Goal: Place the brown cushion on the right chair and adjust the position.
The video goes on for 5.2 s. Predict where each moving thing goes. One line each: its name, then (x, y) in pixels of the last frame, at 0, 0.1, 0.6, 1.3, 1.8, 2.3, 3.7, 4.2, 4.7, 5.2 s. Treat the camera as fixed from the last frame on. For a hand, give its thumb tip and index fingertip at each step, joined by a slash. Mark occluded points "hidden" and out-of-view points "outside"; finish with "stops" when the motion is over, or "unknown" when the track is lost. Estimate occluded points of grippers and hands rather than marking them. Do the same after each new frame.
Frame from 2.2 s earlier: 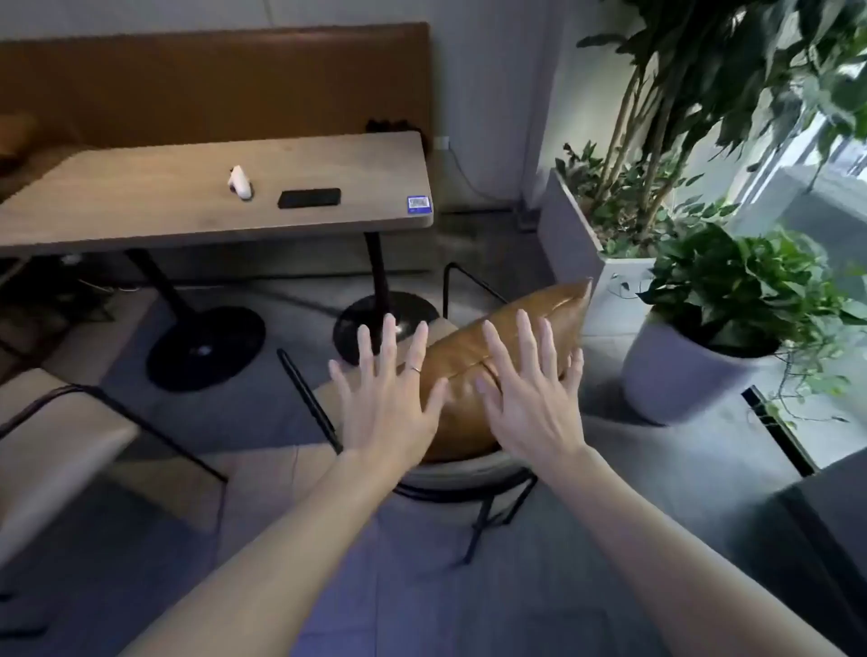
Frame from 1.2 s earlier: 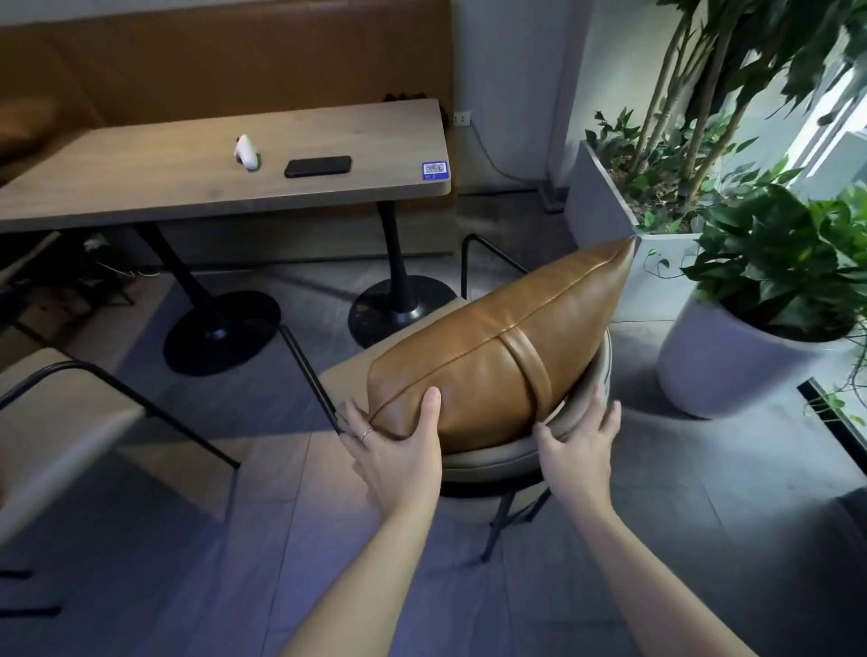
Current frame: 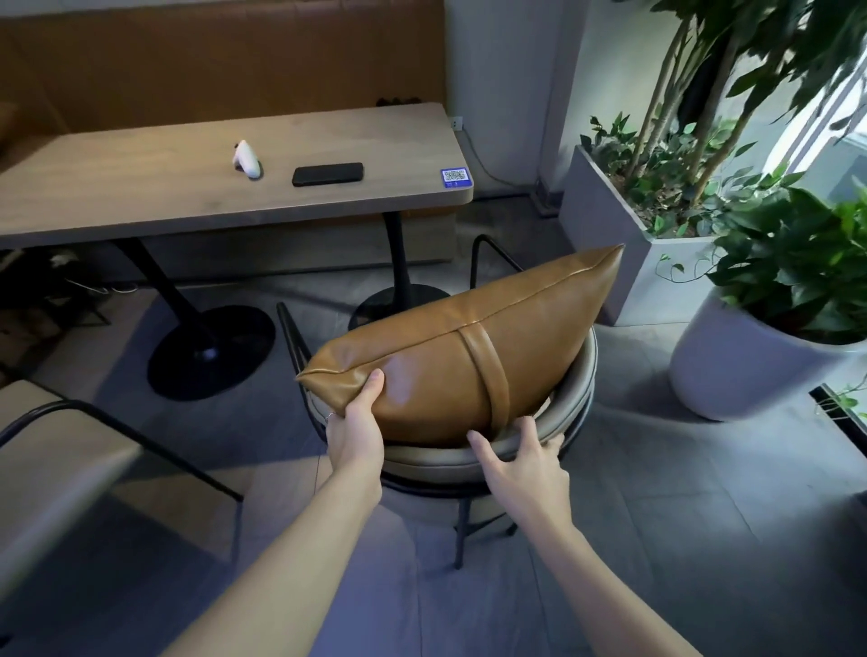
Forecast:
brown leather cushion: (467, 355) (456, 352) (479, 349) (378, 312) (361, 286) (360, 272) (334, 281) (336, 281) (344, 285) (342, 285)
beige chair with black frame: (447, 433) (438, 431) (441, 428) (374, 381) (359, 352) (367, 343) (374, 340) (376, 340) (385, 342) (389, 343)
left hand: (376, 365)/(354, 388) (364, 361)/(345, 385) (385, 365)/(371, 384) (294, 304)/(284, 326) (283, 274)/(257, 290) (403, 286)/(380, 217) (405, 346)/(407, 243) (409, 344)/(414, 243) (423, 347)/(427, 243) (422, 346)/(425, 245)
right hand: (470, 433)/(506, 434) (467, 433)/(499, 437) (489, 423)/(511, 429) (361, 387)/(404, 384) (339, 350)/(379, 356) (453, 341)/(484, 340) (426, 308)/(461, 329) (430, 321)/(473, 314) (440, 320)/(484, 315) (443, 315)/(474, 322)

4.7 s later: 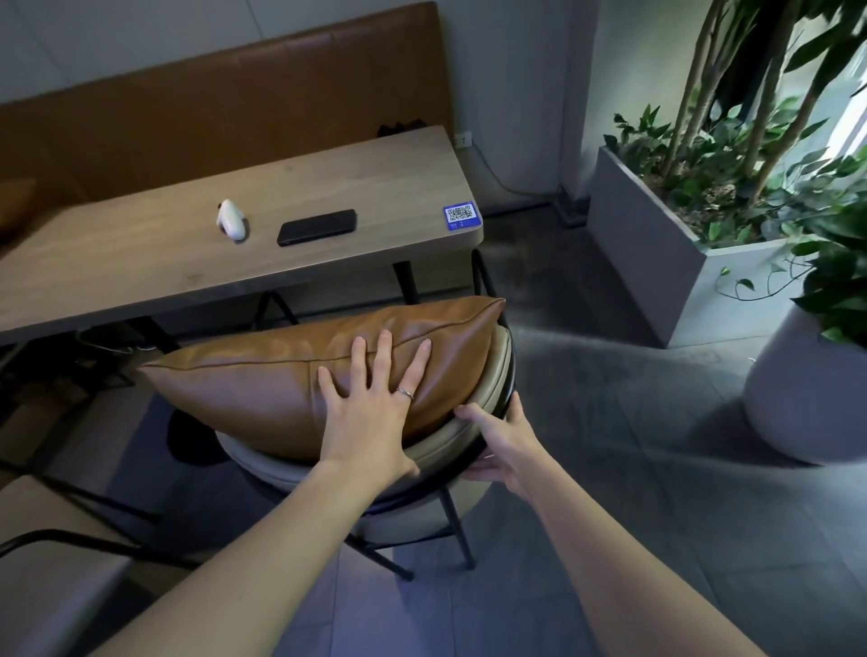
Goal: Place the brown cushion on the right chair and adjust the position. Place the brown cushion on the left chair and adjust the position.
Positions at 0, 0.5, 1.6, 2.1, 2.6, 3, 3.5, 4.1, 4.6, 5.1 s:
brown leather cushion: (325, 379) (320, 378) (434, 343) stops
beige chair with black frame: (377, 458) (375, 458) (411, 407) stops
beige chair with black frame: (54, 562) (54, 562) (54, 562) (54, 562) (54, 562) (54, 562) (109, 594) (145, 538) (191, 522) (204, 509)
right hand: (449, 414)/(507, 391) (450, 411)/(495, 403) outside unknown

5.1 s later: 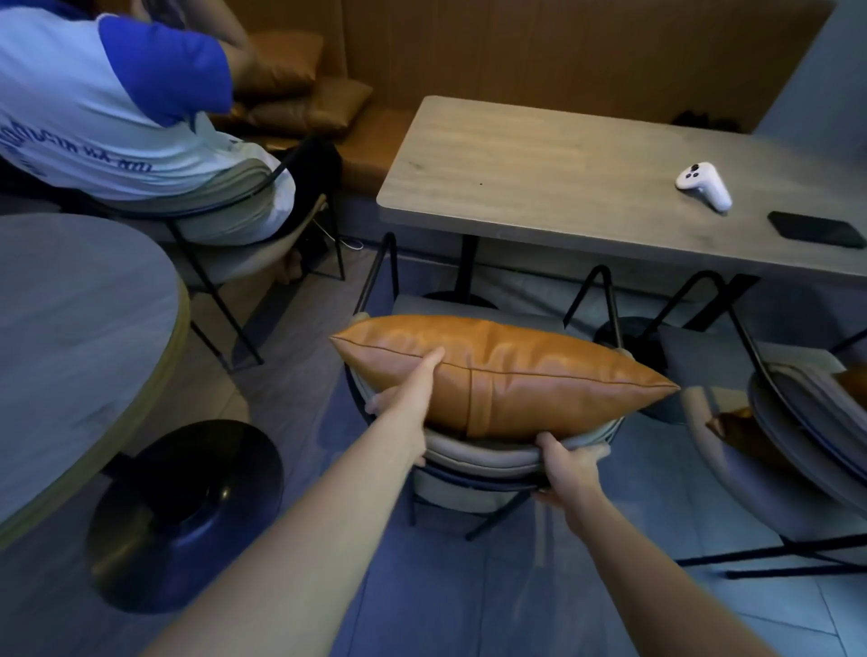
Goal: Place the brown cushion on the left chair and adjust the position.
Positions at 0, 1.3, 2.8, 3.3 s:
brown leather cushion: (499, 377) (467, 377) (481, 371) (484, 363)
left hand: (448, 347)/(381, 399) (389, 342)/(351, 364) (403, 348)/(359, 363) (407, 340)/(361, 356)
right hand: (536, 438)/(588, 438) (385, 451)/(417, 443) (406, 443)/(434, 446) (415, 434)/(439, 427)

